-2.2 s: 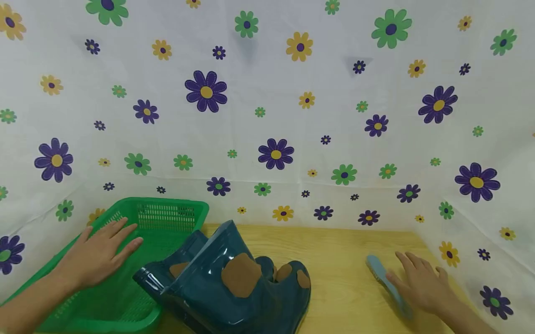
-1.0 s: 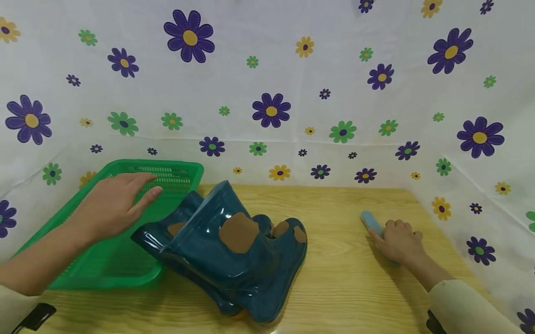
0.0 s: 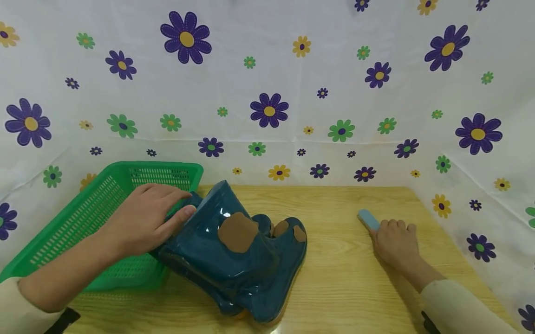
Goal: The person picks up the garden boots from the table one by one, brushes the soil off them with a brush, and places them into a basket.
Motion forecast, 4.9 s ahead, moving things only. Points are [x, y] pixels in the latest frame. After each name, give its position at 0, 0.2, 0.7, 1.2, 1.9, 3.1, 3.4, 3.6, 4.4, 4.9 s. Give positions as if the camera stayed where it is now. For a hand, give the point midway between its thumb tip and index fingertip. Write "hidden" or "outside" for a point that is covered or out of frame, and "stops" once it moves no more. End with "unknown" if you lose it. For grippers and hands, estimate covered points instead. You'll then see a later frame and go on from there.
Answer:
dark teal rubber boot: [236, 252] [236, 252] [236, 254] [238, 253] [241, 253] [263, 258] [263, 261] [262, 262] [255, 263] [263, 264]
light blue brush: [374, 227] [373, 225] [368, 224] [363, 222] [338, 225] [338, 225] [337, 225] [336, 225] [308, 227] [320, 228]
medium brown mud clump: [281, 227] [281, 227] [280, 228] [280, 229] [281, 229] hidden hidden hidden [281, 234] [290, 236]
small brown mud clump: [299, 233] [299, 233] [300, 233] [299, 235] [300, 236] [302, 235] [301, 240] [299, 242] [303, 245] [314, 251]
left hand: [190, 201] [196, 206] [200, 212] [205, 213] [212, 214] [259, 215] [257, 217] [253, 218] [240, 217] [246, 215]
right hand: [365, 230] [363, 228] [359, 226] [354, 226] [330, 226] [331, 227] [330, 227] [329, 226] [302, 224] [313, 224]

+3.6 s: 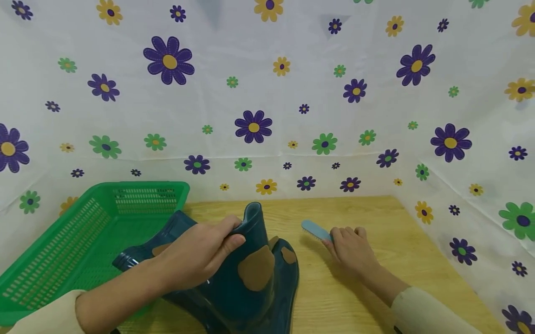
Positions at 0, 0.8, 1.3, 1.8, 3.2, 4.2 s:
light blue brush: [324, 236] [295, 239] [307, 240] [308, 229] [322, 214] [324, 216]
medium brown mud clump: hidden [270, 248] [279, 249] [283, 235] [296, 228] [296, 228]
small brown mud clump: [288, 255] [293, 258] [304, 263] [299, 257] stops
left hand: [238, 233] [225, 232] [231, 230] [237, 228] [227, 233] [221, 231]
right hand: [317, 237] [290, 236] [301, 236] [301, 229] [312, 219] [313, 219]

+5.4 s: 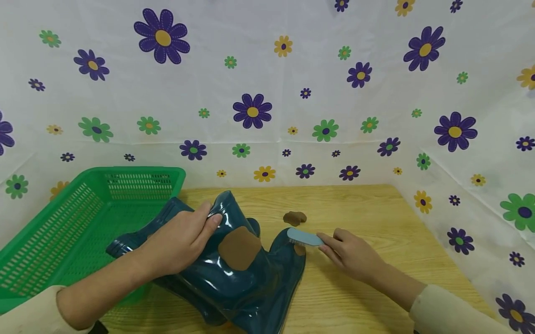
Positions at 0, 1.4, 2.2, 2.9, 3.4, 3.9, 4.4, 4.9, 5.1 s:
light blue brush: [316, 241] [325, 246] [327, 248] stops
right hand: [307, 239] [316, 243] [319, 244] stops

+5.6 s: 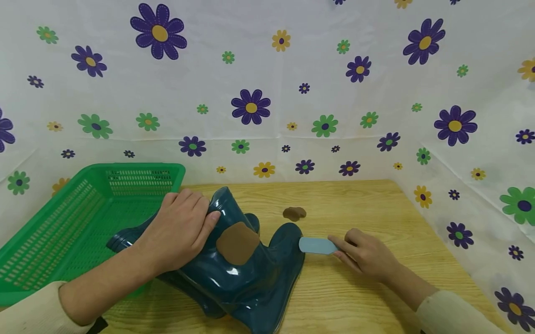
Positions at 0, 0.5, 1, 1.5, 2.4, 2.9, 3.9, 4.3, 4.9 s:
light blue brush: [329, 247] [329, 247] [333, 248] [355, 226] [361, 222] [328, 223] [280, 242] [253, 246] [267, 245]
small brown mud clump: hidden hidden [305, 243] [331, 222] [334, 229] stops
right hand: [320, 241] [321, 242] [324, 242] [346, 227] [351, 224] [324, 227] [278, 239] [254, 241] [268, 239]

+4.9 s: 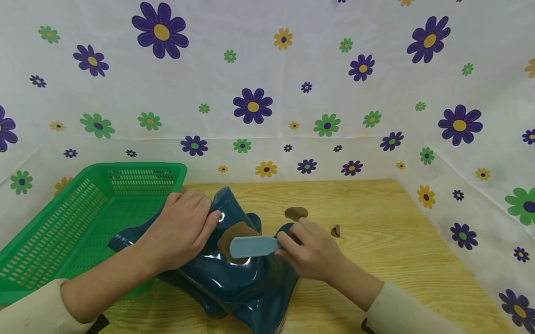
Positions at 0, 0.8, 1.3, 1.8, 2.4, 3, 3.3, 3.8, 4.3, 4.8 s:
light blue brush: [268, 245] [268, 244] [254, 248] [292, 245] [286, 238] [282, 246] [287, 235] [272, 239] [288, 237] [282, 231]
right hand: [269, 240] [268, 238] [257, 243] [290, 240] [282, 233] [279, 236] [282, 228] [269, 230] [283, 228] [277, 223]

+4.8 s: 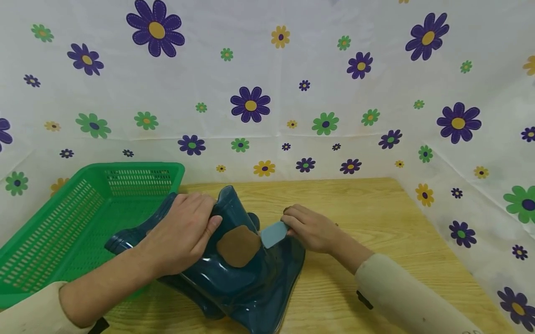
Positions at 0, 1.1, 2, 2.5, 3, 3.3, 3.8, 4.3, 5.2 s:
light blue brush: [280, 230] [281, 230] [254, 245] [281, 241] [282, 236] [259, 241] [278, 237] stops
right hand: [275, 223] [276, 223] [256, 236] [277, 232] [277, 228] [260, 233] [275, 231] [275, 231] [279, 234]

